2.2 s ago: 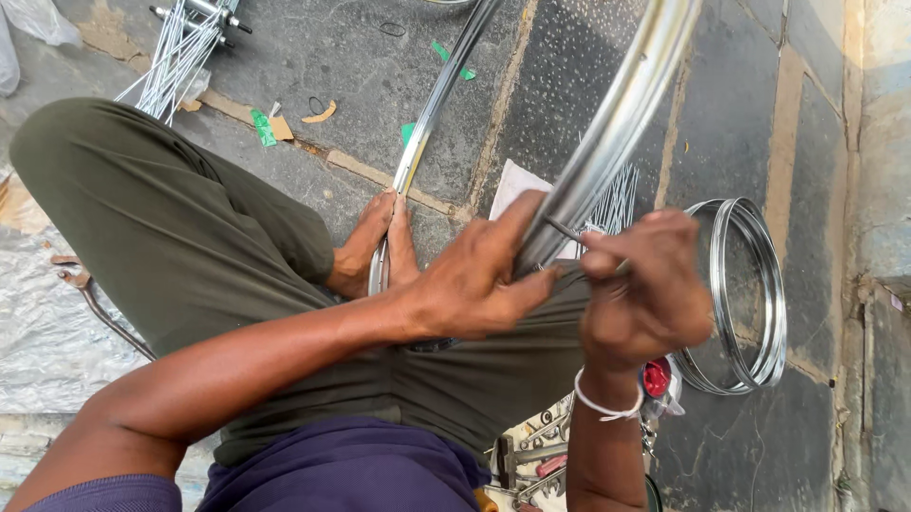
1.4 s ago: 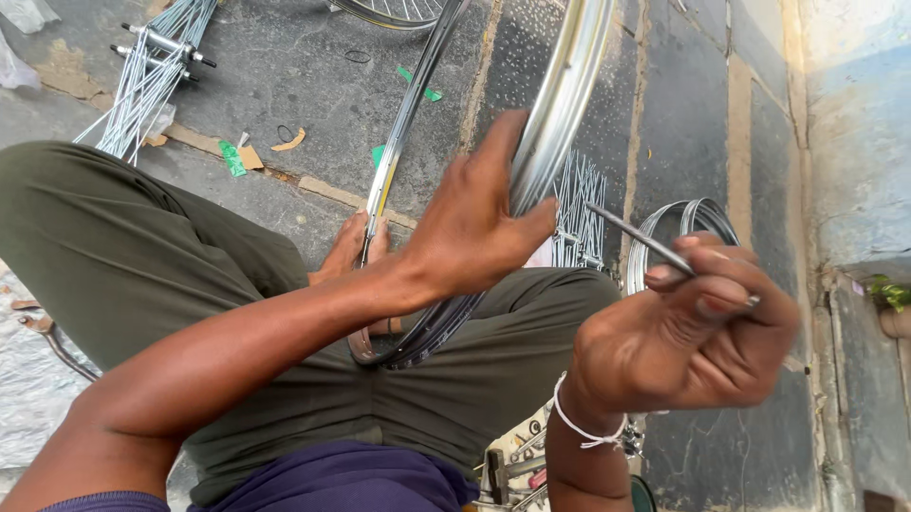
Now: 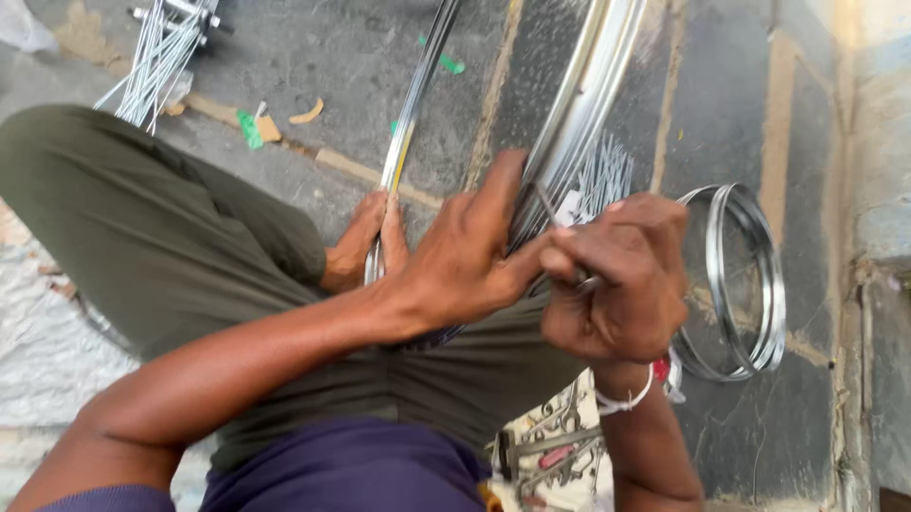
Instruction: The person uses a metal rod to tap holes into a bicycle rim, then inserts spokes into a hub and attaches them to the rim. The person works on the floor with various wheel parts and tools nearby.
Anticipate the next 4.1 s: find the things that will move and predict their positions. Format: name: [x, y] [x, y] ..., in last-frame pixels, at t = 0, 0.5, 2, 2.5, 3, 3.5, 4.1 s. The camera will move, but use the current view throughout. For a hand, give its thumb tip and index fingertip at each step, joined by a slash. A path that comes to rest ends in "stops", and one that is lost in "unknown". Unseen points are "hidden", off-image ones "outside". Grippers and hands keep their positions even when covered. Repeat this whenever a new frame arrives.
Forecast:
chrome bicycle rim: [569, 128] [548, 152] [558, 138] [579, 115] [588, 119] [586, 133] [584, 131]
nail-like metal rod: [557, 225] [565, 218] [561, 234] [586, 207] [595, 196] [559, 226] [592, 180]
left hand: [557, 223]/[533, 161] [545, 230]/[520, 165] [548, 231]/[521, 157] [556, 238]/[530, 173] [558, 242]/[540, 179] [558, 240]/[537, 179] [561, 238]/[543, 169]
right hand: [626, 195]/[619, 198] [592, 216]/[601, 212] [571, 228]/[585, 230] [592, 207]/[614, 217] [625, 176]/[617, 180] [598, 201]/[597, 206] [590, 178]/[598, 183]

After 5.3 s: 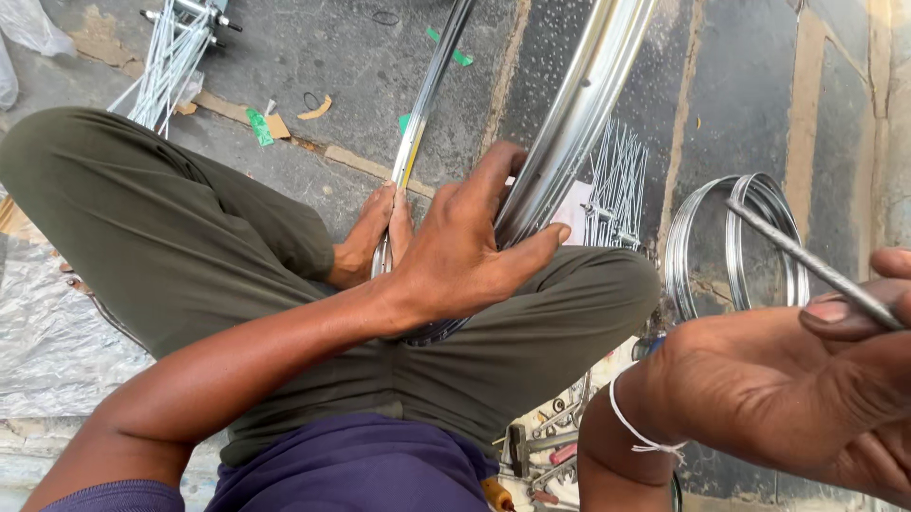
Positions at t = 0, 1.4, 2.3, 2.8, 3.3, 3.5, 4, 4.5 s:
chrome bicycle rim: [569, 135] [616, 98] [606, 115] [614, 107] [606, 108] [622, 112] [597, 118] [609, 116]
nail-like metal rod: [818, 267] [588, 216] [640, 215] [595, 213] [573, 227] [592, 184] [574, 213] [591, 163]
left hand: [558, 231]/[533, 167] [577, 240]/[546, 173] [565, 246]/[550, 160] [566, 252]/[556, 179] [568, 245]/[560, 155] [568, 253]/[565, 167] [567, 251]/[564, 163] [556, 250]/[563, 161]
right hand: [796, 298]/[781, 270] [623, 206]/[624, 209] [686, 224]/[680, 221] [631, 196]/[641, 207] [574, 195]/[594, 202] [572, 187]/[586, 195] [568, 189]/[575, 187] [558, 171]/[577, 162]

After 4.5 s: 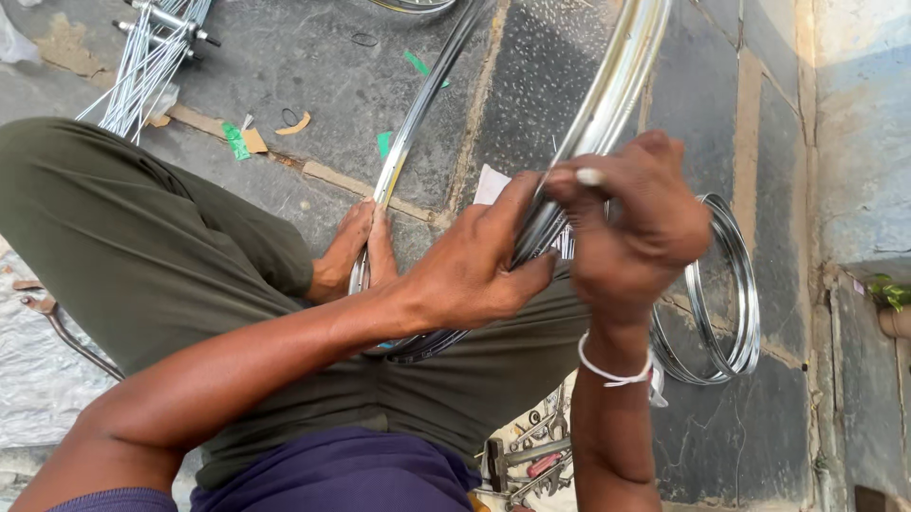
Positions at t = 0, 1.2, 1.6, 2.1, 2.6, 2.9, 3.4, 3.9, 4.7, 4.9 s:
chrome bicycle rim: [589, 139] [609, 148] [616, 137] [601, 147] [559, 143] [575, 149] [573, 152] [584, 150] [590, 137] [592, 133]
nail-like metal rod: [576, 178] [626, 230] [594, 206] [597, 216] [541, 218] [577, 199] [574, 205] [616, 272] [610, 209] [606, 209]
left hand: [542, 260]/[549, 179] [560, 280]/[562, 178] [566, 269]/[561, 177] [548, 269]/[552, 178] [549, 262]/[536, 185] [537, 266]/[541, 176] [536, 271]/[539, 178] [556, 256]/[547, 156] [548, 262]/[542, 174] [550, 261]/[545, 175]
right hand: [548, 185]/[564, 177] [660, 233]/[654, 232] [604, 216]/[602, 217] [607, 217]/[596, 216] [544, 218]/[558, 211] [588, 203]/[585, 205] [576, 218]/[585, 217] [665, 275]/[669, 263] [635, 203]/[636, 217] [636, 204]/[641, 226]

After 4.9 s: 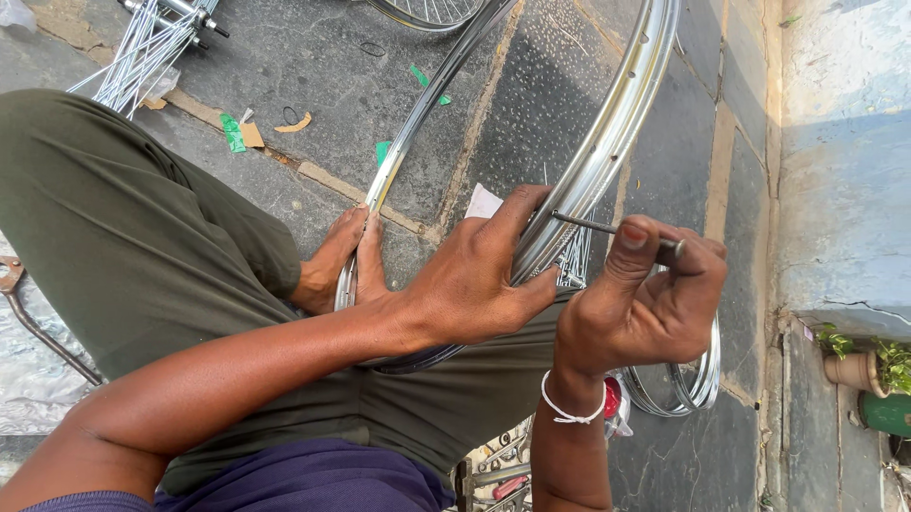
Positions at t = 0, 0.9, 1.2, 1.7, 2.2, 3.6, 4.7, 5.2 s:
chrome bicycle rim: [601, 156] [597, 163] [609, 157] [594, 174] [569, 168] [609, 155] [604, 148] [600, 152]
nail-like metal rod: [612, 230] [581, 218] [586, 200] [593, 232] [655, 247] [589, 230] [602, 255] [587, 250]
left hand: [551, 276]/[551, 192] [554, 273]/[557, 190] [560, 277]/[566, 192] [549, 275]/[557, 192] [543, 260]/[534, 195] [547, 279]/[551, 192] [541, 285]/[546, 197] [547, 295]/[543, 204]
right hand: [643, 229]/[643, 250] [581, 225]/[587, 226] [588, 204]/[588, 211] [572, 198]/[581, 200] [712, 268]/[702, 256] [586, 227]/[597, 219] [628, 275]/[622, 268] [599, 248]/[595, 246]

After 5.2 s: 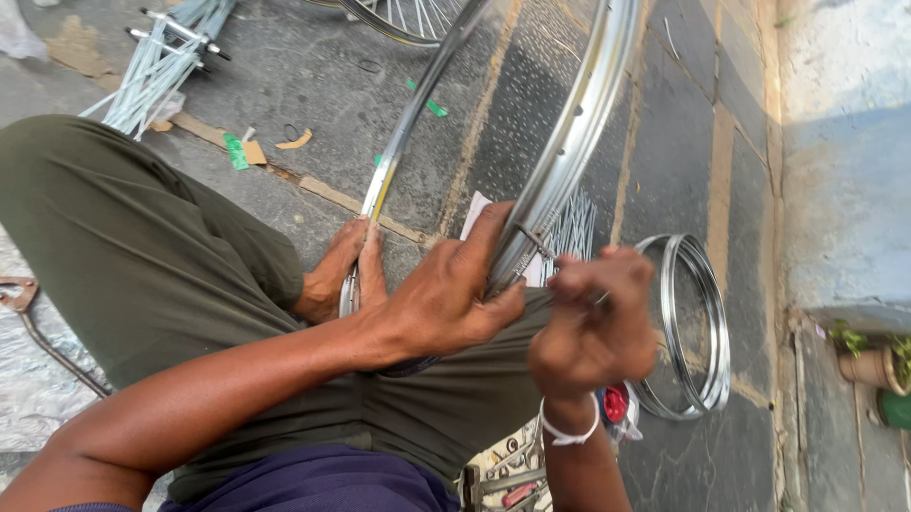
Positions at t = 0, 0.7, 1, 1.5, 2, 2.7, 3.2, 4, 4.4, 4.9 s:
chrome bicycle rim: [564, 164] [548, 182] [542, 169] [556, 161] [550, 170] [568, 193] [568, 195] [563, 194] [571, 207] [548, 189]
nail-like metal rod: [554, 257] [517, 287] [533, 266] [529, 256] [510, 268] [545, 257] [541, 251] [585, 252] [602, 255] [531, 241]
left hand: [526, 305]/[515, 216] [514, 296]/[495, 207] [513, 293]/[495, 208] [504, 295]/[490, 205] [504, 298]/[496, 206] [525, 304]/[522, 220] [528, 301]/[524, 216] [523, 303]/[524, 216] [523, 310]/[526, 232] [514, 318]/[506, 227]
right hand: [564, 255]/[561, 253] [537, 275]/[544, 277] [531, 247]/[545, 248] [524, 248]/[539, 249] [513, 264]/[525, 268] [560, 266]/[567, 267] [543, 247]/[559, 263] [543, 249]/[541, 252] [536, 249]/[552, 197] [504, 282]/[509, 204]

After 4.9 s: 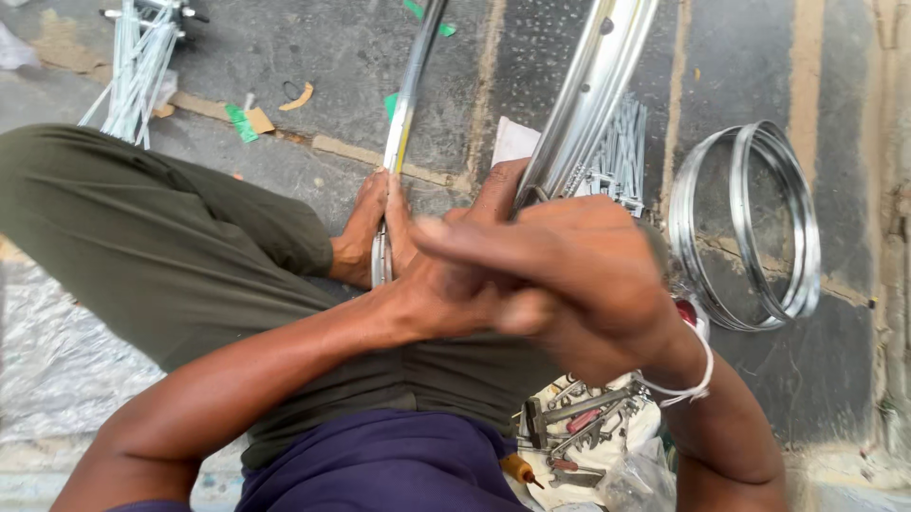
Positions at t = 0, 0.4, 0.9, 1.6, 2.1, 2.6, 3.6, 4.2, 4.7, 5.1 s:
chrome bicycle rim: [581, 107] [568, 116] [589, 124] [595, 121] [634, 92] [645, 87] [645, 74] [636, 104] [627, 46] [578, 44]
nail-like metal rod: [547, 198] [587, 205] [593, 206] [688, 190] [630, 202] hidden hidden [566, 212] hidden hidden
left hand: [547, 270]/[530, 163] [538, 259]/[531, 159] [547, 257]/[535, 159] [588, 205]/[568, 122] [575, 255]/[568, 167] [581, 261]/[581, 168] [570, 260]/[570, 161] [558, 274]/[563, 189] [549, 252]/[533, 150] [546, 219]/[531, 145]
right hand: [509, 260]/[517, 147] outside/[608, 104] outside/[692, 107] outside/[883, 81] outside/[751, 142] [833, 185]/[608, 145] [771, 227]/[628, 169] [782, 194]/[559, 170] [611, 116]/[458, 112] outside/[471, 65]

